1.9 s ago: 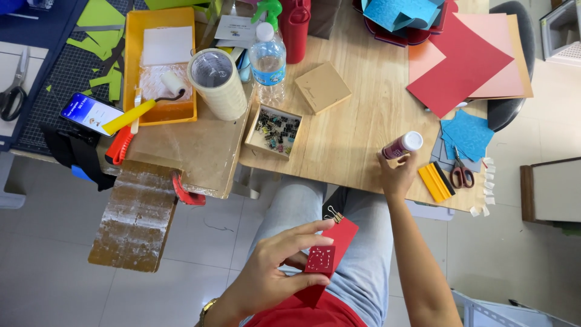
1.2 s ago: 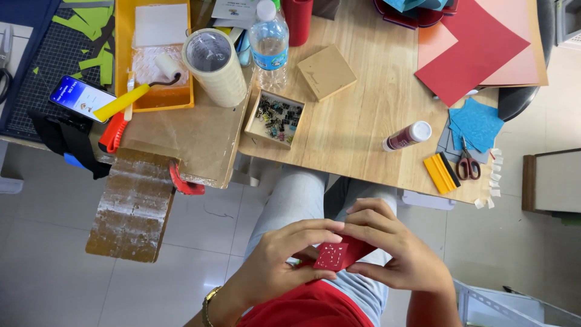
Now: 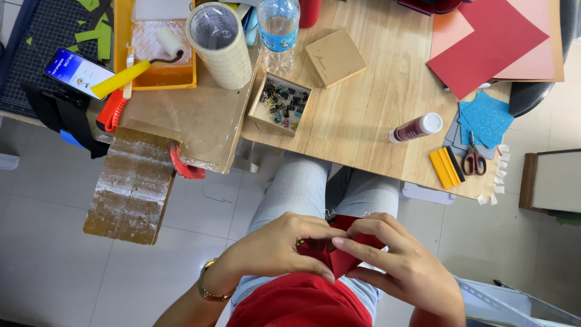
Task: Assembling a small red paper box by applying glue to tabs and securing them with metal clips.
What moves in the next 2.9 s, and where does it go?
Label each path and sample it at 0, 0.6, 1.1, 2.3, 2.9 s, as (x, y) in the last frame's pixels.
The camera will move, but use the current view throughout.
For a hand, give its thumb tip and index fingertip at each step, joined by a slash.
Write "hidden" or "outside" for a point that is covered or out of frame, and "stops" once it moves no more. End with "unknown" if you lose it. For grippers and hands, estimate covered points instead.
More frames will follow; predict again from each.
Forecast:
small red paper box: (340, 247) (341, 240) (337, 239) (341, 228) (328, 259)
left hand: (335, 279)/(350, 249) (332, 259)/(345, 223) (334, 257)/(346, 225) (343, 244)/(342, 216) (333, 252)/(338, 248)
right hand: (349, 271)/(335, 241) (349, 266)/(339, 236) (347, 263)/(338, 233) (350, 246)/(349, 247) (335, 266)/(327, 265)

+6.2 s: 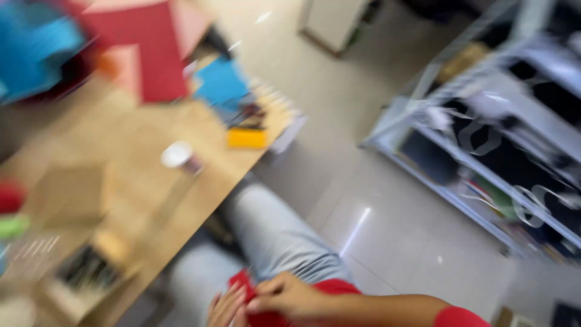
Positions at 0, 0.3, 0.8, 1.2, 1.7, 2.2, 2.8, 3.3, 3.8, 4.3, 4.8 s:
small red paper box: (251, 302) (240, 317) outside outside outside outside outside outside outside outside outside
left hand: (241, 311)/(243, 298) (231, 316)/(234, 308) outside/(230, 326) outside/(227, 325) outside/(227, 325) outside outside/(231, 326) outside outside outside outside
right hand: (250, 304)/(268, 310) (244, 316)/(235, 320) outside (240, 323)/outside (247, 324)/outside outside (256, 325)/outside outside outside outside outside

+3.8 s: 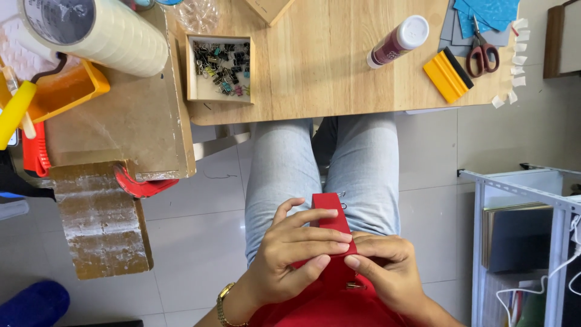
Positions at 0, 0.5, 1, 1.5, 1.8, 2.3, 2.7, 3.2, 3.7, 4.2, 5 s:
small red paper box: (333, 240) (321, 246) (317, 249) (319, 244) (317, 244) (314, 243) (321, 232) (321, 230) (325, 230) (343, 235) (310, 237)
left hand: (330, 251)/(343, 252) (336, 269)/(341, 245) (317, 262)/(306, 261) (318, 264)/(310, 256) (316, 265)/(300, 260) (318, 263)/(311, 252) (327, 232)/(332, 226) (328, 232)/(334, 228) (325, 230)/(333, 231) (343, 245)/(335, 233) (300, 255)/(294, 254)
right hand: (346, 257)/(340, 260) (335, 266)/(329, 268) (316, 265)/(334, 254) (319, 264)/(317, 267) (318, 265)/(314, 266) (317, 261)/(314, 265) (331, 237)/(321, 235) (334, 233)/(327, 230) (331, 233)/(324, 234) (332, 244)/(340, 236) (326, 168)/(326, 146)

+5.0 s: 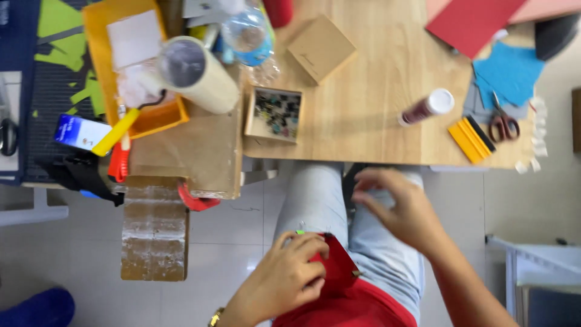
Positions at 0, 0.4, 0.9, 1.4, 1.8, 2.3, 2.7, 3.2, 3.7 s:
small red paper box: (332, 263) (320, 255) (297, 255) (316, 264) (324, 265) (325, 265) (325, 264) (309, 262) (315, 266)
black binder clip: hidden hidden (294, 128) (328, 236) (325, 269) (325, 274) (325, 271) (327, 266) (336, 287)
left hand: (322, 279)/(317, 277) (308, 271)/(308, 269) (290, 272)/(291, 270) (305, 271)/(300, 274) (311, 271)/(304, 277) (316, 271)/(307, 278) (318, 269)/(312, 268) (313, 272)/(296, 224) (323, 302)/(316, 255)
right hand: (353, 203)/(354, 185) (298, 115)/(298, 112) (297, 130)/(296, 115) (335, 241)/(325, 217) (333, 269)/(314, 243) (333, 272)/(313, 242) (331, 270)/(317, 235) (332, 266)/(333, 252) (339, 303)/(336, 288)

